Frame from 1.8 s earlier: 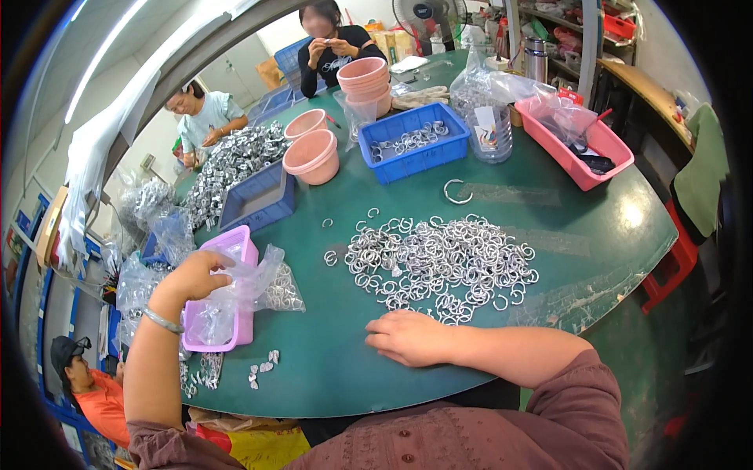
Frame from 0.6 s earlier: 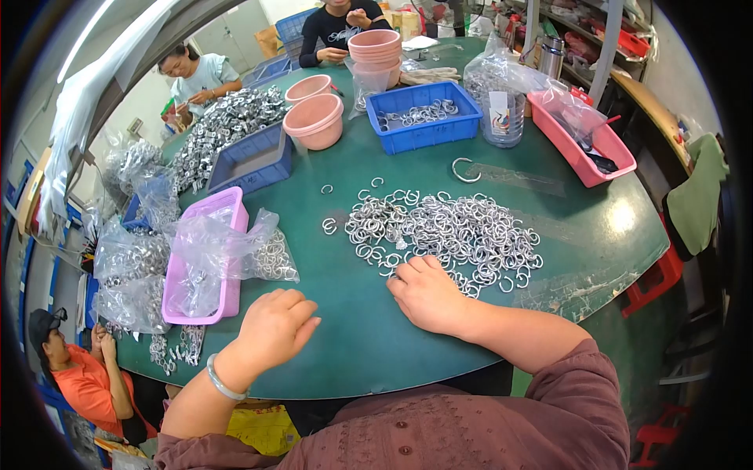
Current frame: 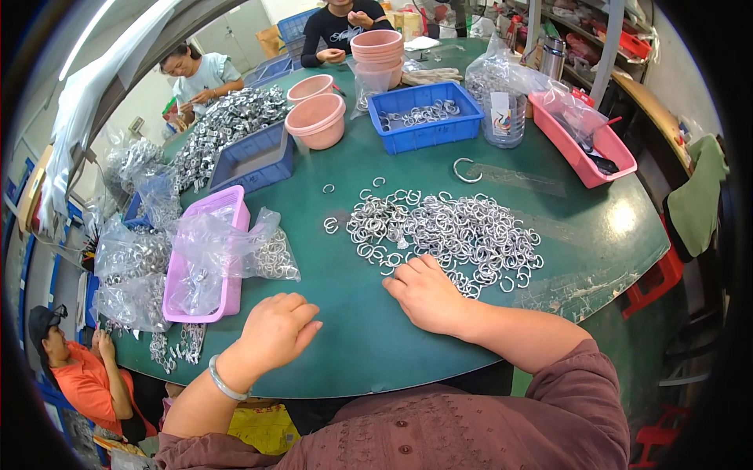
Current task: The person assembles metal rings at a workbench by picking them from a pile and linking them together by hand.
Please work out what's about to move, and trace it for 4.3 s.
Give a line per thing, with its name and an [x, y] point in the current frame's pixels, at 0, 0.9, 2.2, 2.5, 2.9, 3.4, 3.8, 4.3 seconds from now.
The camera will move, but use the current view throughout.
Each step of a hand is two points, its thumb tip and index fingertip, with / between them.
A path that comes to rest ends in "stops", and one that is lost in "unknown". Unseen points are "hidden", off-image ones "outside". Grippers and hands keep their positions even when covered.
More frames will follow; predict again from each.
bunch of silver open rings: hidden hidden [382, 277] [380, 279] [379, 279] [378, 280] [360, 271] [377, 292]
left hand: [316, 328]/[314, 316] [317, 333]/[317, 319] [382, 285]/[379, 280] [385, 284]/[381, 275] [379, 282]/[378, 274] [383, 285]/[377, 279] [365, 272]/[361, 269] [389, 295]/[388, 281]
right hand: [405, 296]/[390, 285] [404, 299]/[397, 296] [399, 267]/[397, 267] [395, 276]/[388, 273] [395, 281]/[389, 273] [396, 281]/[390, 273] [403, 279]/[393, 268] [402, 292]/[397, 282]

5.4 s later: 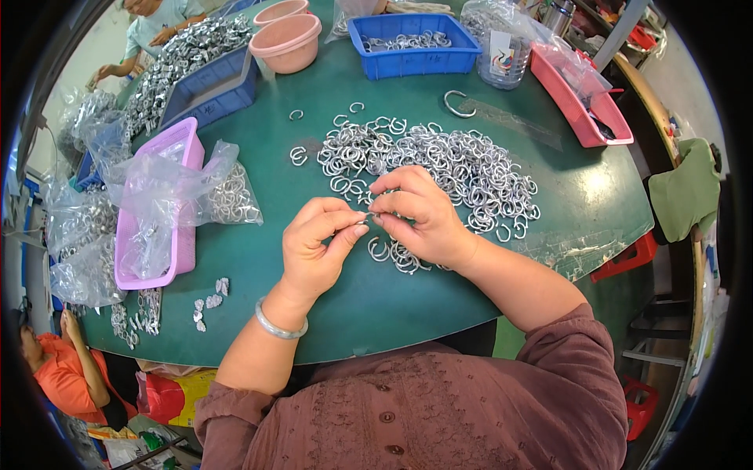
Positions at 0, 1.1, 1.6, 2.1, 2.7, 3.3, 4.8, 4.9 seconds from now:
bunch of silver open rings: [359, 221] [362, 235] [362, 224] [362, 229] [362, 233] [348, 244] [353, 239] [344, 242]
left hand: [362, 227]/[362, 217] [372, 240]/[367, 235] [356, 222]/[355, 216] [357, 228]/[359, 219] [361, 230]/[362, 221] [348, 228]/[364, 218] [354, 218]/[362, 221] [349, 214]/[358, 215]
right hand: [381, 219]/[377, 208] [380, 236]/[375, 228] [377, 227]/[377, 216] [379, 228]/[376, 215] [377, 229]/[373, 219] [381, 222]/[380, 219] [380, 220]/[373, 212] [381, 216]/[375, 209]

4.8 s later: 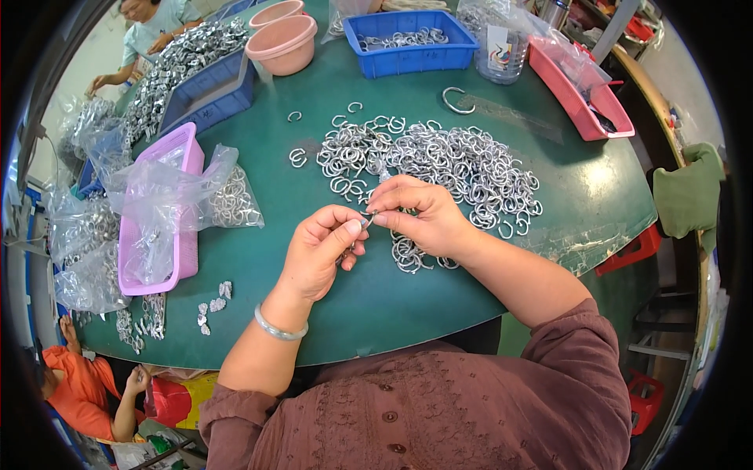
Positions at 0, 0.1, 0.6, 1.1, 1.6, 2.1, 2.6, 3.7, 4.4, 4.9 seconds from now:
bunch of silver open rings: [353, 241] [344, 243] [336, 245] [325, 236] [330, 235] [336, 233] [358, 223] [343, 243] [337, 237] [343, 246]
silver open ring: [369, 220] [370, 216] [427, 14] hidden hidden hidden hidden hidden hidden hidden
left hand: [354, 220]/[361, 222] [349, 216]/[357, 217] [341, 224]/[350, 206] [330, 209]/[336, 195] [350, 214]/[351, 206] [361, 222]/[362, 219] [356, 223]/[358, 218] [346, 217]/[351, 216] [335, 214]/[339, 220] [347, 217]/[354, 217]
right hand: [379, 220]/[372, 213] [381, 217]/[374, 210] [416, 19]/[427, 17] [386, 206]/[380, 190] [384, 214]/[377, 198] [377, 232]/[364, 212] [366, 242]/[364, 217] [366, 225]/[366, 229] [377, 205]/[365, 209] [374, 225]/[367, 217]

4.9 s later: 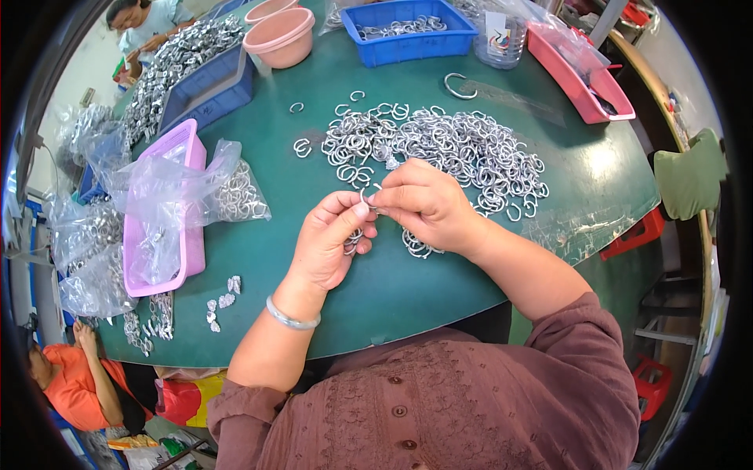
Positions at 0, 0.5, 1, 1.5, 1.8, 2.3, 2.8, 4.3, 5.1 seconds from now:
bunch of silver open rings: [353, 233] [340, 220] [333, 222] [228, 231] [107, 189] [177, 161] hidden hidden hidden
small bunch of silver open rings: hidden hidden hidden hidden hidden hidden [275, 217] [358, 224] [360, 228]
left hand: [356, 203]/[364, 203] [361, 209]/[360, 201] [360, 209]/[358, 201] [205, 198]/[214, 184] [110, 152]/[118, 139] [184, 178]/[194, 165] [295, 217]/[291, 205] [353, 212]/[353, 203] [387, 227]/[380, 212]
right hand: [384, 210]/[377, 202] [388, 206]/[390, 196] [384, 207]/[386, 200] [398, 199]/[396, 190] [393, 195]/[390, 188] [391, 192]/[388, 184] [384, 207]/[374, 194] [408, 195]/[395, 186] [395, 197]/[390, 191]

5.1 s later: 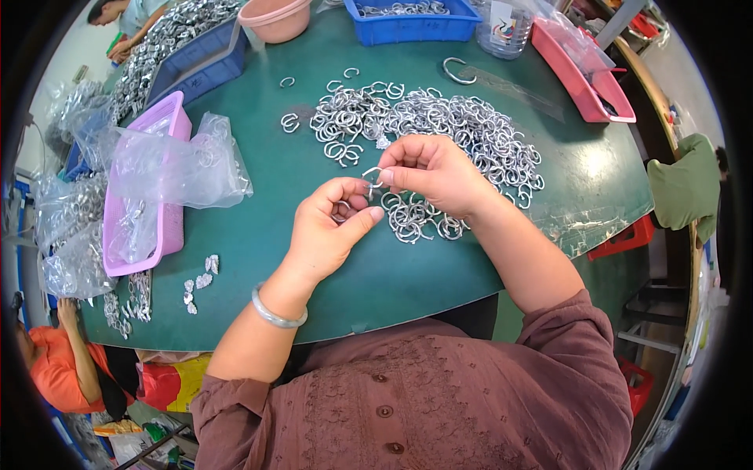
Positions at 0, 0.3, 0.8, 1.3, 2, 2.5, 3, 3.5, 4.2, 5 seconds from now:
small bunch of silver open rings: [345, 209] [341, 212] [341, 216] [337, 214] [325, 195] [327, 207] [345, 219] [347, 204] stops
silver open ring: [373, 177] [372, 181] [381, 174] [370, 193] hidden hidden hidden hidden hidden hidden
left hand: [374, 209]/[367, 193] [371, 208]/[365, 204] [364, 210]/[359, 212] [369, 205]/[359, 197] [330, 192]/[321, 190] [323, 191]/[327, 179] [365, 219]/[360, 211] [355, 204]/[355, 203] stops
right hand: [384, 178]/[380, 171] [381, 181]/[376, 175] [386, 171]/[383, 166] [380, 187]/[375, 183] [378, 216]/[368, 189] [380, 217]/[372, 201] [374, 218]/[366, 208] [380, 209]/[370, 185] [377, 205]/[370, 196] [372, 206]/[368, 203]

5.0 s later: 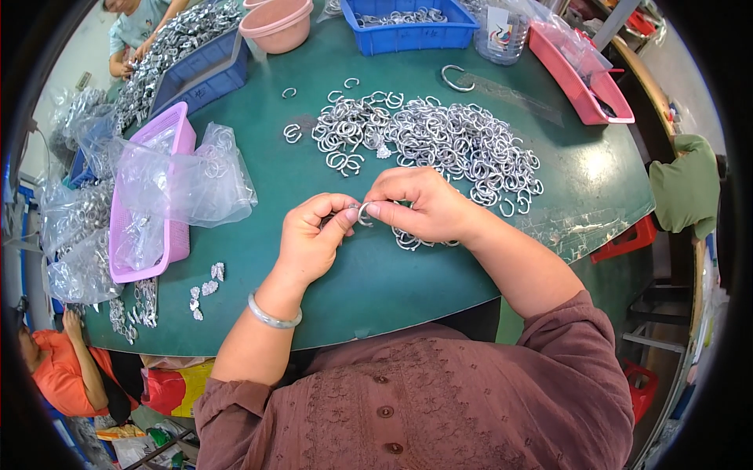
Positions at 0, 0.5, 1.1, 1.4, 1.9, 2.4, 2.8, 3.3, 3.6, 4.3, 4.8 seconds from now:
clear plastic bag of rings: [211, 181] [211, 181] [211, 181] [211, 181] [211, 181] [211, 181] [211, 181] [211, 181] [211, 181] [223, 180] [192, 185]
small bunch of silver open rings: [348, 215] [341, 222] [345, 235] [347, 224] [339, 215] [279, 223] [220, 233] [155, 245] hidden hidden hidden
silver open ring: [365, 214] [373, 199] [360, 213] [361, 210] [361, 206] [362, 205] [365, 196] hidden hidden hidden hidden
left hand: [354, 211]/[358, 208] [343, 205]/[351, 205] [348, 205]/[362, 211] [348, 205]/[353, 201] [352, 209]/[353, 201] [357, 217]/[355, 206] [338, 238]/[343, 226] [152, 234]/[160, 201] [149, 166]/[156, 151] [211, 182]/[224, 176] [166, 147]/[171, 117]
right hand: [374, 213]/[370, 210] [377, 196]/[372, 197] [378, 212]/[362, 202] [373, 210]/[368, 191] [373, 211]/[373, 203] [375, 210]/[371, 198] [380, 194]/[376, 189] [386, 29]/[389, 26] [351, 140]/[346, 125] [429, 206]/[421, 185] [435, 231]/[415, 208]

